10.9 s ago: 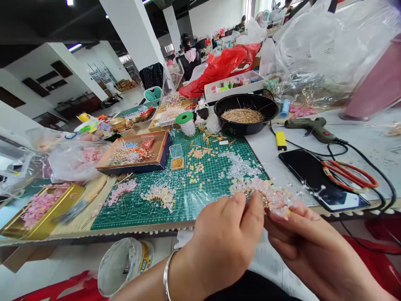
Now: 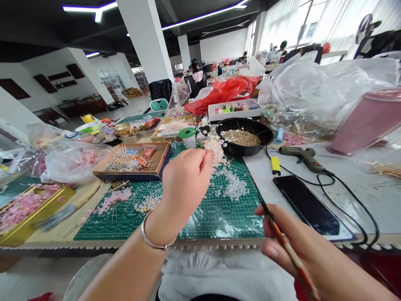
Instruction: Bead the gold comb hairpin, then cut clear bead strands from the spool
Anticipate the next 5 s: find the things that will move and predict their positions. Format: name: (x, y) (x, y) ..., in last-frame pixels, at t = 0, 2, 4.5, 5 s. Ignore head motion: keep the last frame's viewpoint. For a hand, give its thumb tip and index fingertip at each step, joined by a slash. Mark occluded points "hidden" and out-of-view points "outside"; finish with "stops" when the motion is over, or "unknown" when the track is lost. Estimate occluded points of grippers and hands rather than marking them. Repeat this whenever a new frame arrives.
beaded gold comb hairpin: (214, 156) (232, 111) (269, 237) (273, 242)
orange-handled pliers: (285, 244) (287, 156) (307, 185) (307, 185)
left hand: (207, 156)/(205, 170) (227, 104)/(225, 115) (261, 225)/(260, 244) (263, 231)/(262, 255)
right hand: (253, 236)/(255, 211) (283, 151)/(293, 153) unknown

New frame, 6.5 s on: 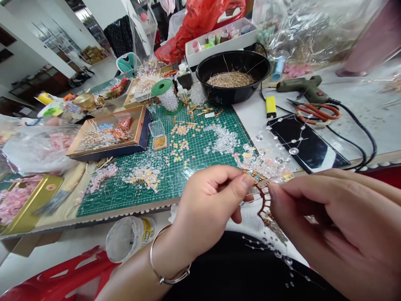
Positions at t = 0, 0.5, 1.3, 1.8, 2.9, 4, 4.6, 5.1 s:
beaded gold comb hairpin: (264, 182) (264, 181) (260, 182) (259, 182) (261, 181) (257, 181) (256, 182) (255, 186)
left hand: (254, 177)/(253, 195) (255, 177)/(253, 197) (250, 178)/(250, 196) (250, 178)/(250, 195) (251, 179)/(250, 198) (247, 181)/(247, 200) (246, 181)/(247, 202) (239, 180)/(240, 196)

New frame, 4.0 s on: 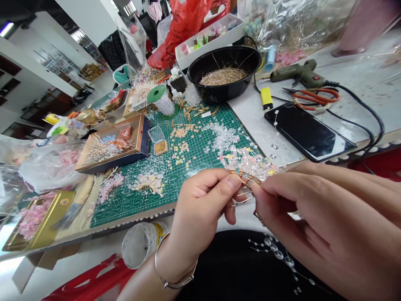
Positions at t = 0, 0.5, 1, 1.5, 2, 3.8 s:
beaded gold comb hairpin: (252, 176) (251, 177) (251, 181) (247, 180) (245, 180) (237, 180)
left hand: (242, 177)/(244, 196) (241, 177)/(244, 198) (235, 177)/(237, 192) (232, 179)/(235, 198) (234, 178)/(237, 198) (230, 184)/(235, 198)
right hand: (267, 206)/(276, 203) (260, 201)/(268, 199) unknown

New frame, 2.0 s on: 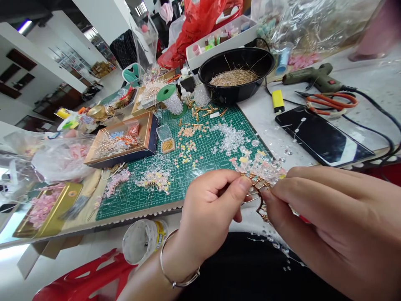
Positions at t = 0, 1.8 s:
beaded gold comb hairpin: (261, 181) (252, 180)
left hand: (250, 179)/(252, 199) (245, 185)/(249, 199)
right hand: (271, 204)/(296, 224) (262, 197)/(264, 194)

